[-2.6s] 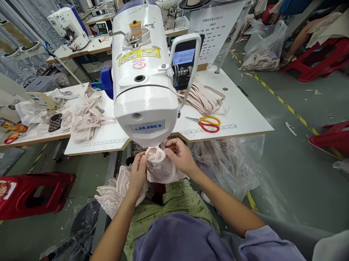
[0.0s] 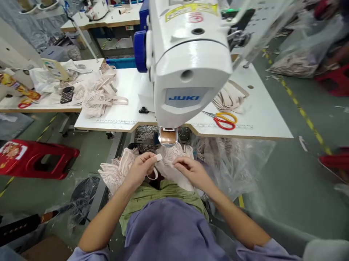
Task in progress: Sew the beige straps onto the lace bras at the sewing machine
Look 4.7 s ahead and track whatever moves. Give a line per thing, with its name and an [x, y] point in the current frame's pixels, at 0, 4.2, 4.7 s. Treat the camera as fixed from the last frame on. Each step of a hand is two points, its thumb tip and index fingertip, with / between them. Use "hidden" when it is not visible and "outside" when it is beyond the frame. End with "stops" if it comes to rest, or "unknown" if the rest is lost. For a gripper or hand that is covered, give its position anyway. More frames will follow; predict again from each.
beige lace bra with strap: [172, 164] [185, 165] [170, 155]
left hand: [158, 157]/[157, 162] [187, 185]/[174, 185] unknown

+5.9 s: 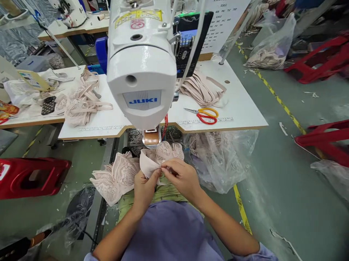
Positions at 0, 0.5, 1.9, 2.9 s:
beige lace bra with strap: [158, 159] [161, 159] [161, 158] [144, 152]
left hand: [161, 169]/[161, 169] [163, 171]/[163, 174] [165, 167]/[161, 172] [123, 170]/[127, 139]
right hand: [165, 167]/[162, 167] [167, 172]/[165, 175] [167, 168]/[166, 169] [157, 151]/[155, 153]

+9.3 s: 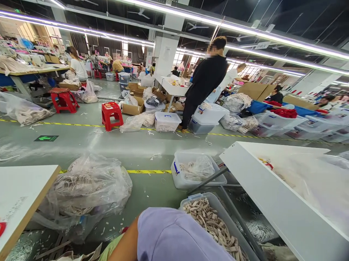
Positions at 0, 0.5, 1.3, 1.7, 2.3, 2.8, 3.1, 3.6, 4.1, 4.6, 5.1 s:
scissors with red and yellow handles: [2, 228] [18, 258] outside outside outside outside outside outside stops

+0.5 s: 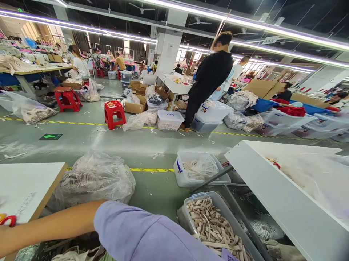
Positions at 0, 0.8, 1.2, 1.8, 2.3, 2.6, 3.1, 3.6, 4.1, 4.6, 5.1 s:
scissors with red and yellow handles: [35, 254] outside outside outside outside outside outside stops

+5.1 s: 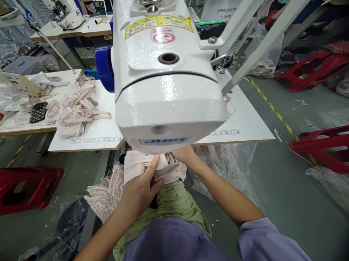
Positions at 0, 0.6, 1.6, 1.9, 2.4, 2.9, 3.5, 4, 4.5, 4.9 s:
beige lace bra with strap: [152, 167] [151, 166] [149, 166] [152, 166] [174, 186] [184, 189] [176, 195] [192, 209] [182, 172] [115, 203]
left hand: [160, 179]/[155, 155] [157, 178]/[152, 156] [161, 181]/[156, 158] [161, 183]/[146, 157] [194, 231]/[186, 196] [183, 210]/[186, 198] [173, 210]/[177, 220] [176, 205]/[167, 183] [151, 180]/[152, 169] [100, 221]/[101, 229]
right hand: [163, 136]/[162, 140] [164, 138]/[161, 135] [168, 160]/[171, 157] [166, 163]/[171, 158] [185, 179]/[181, 184] [192, 205]/[195, 213] [185, 213]/[181, 213] unknown

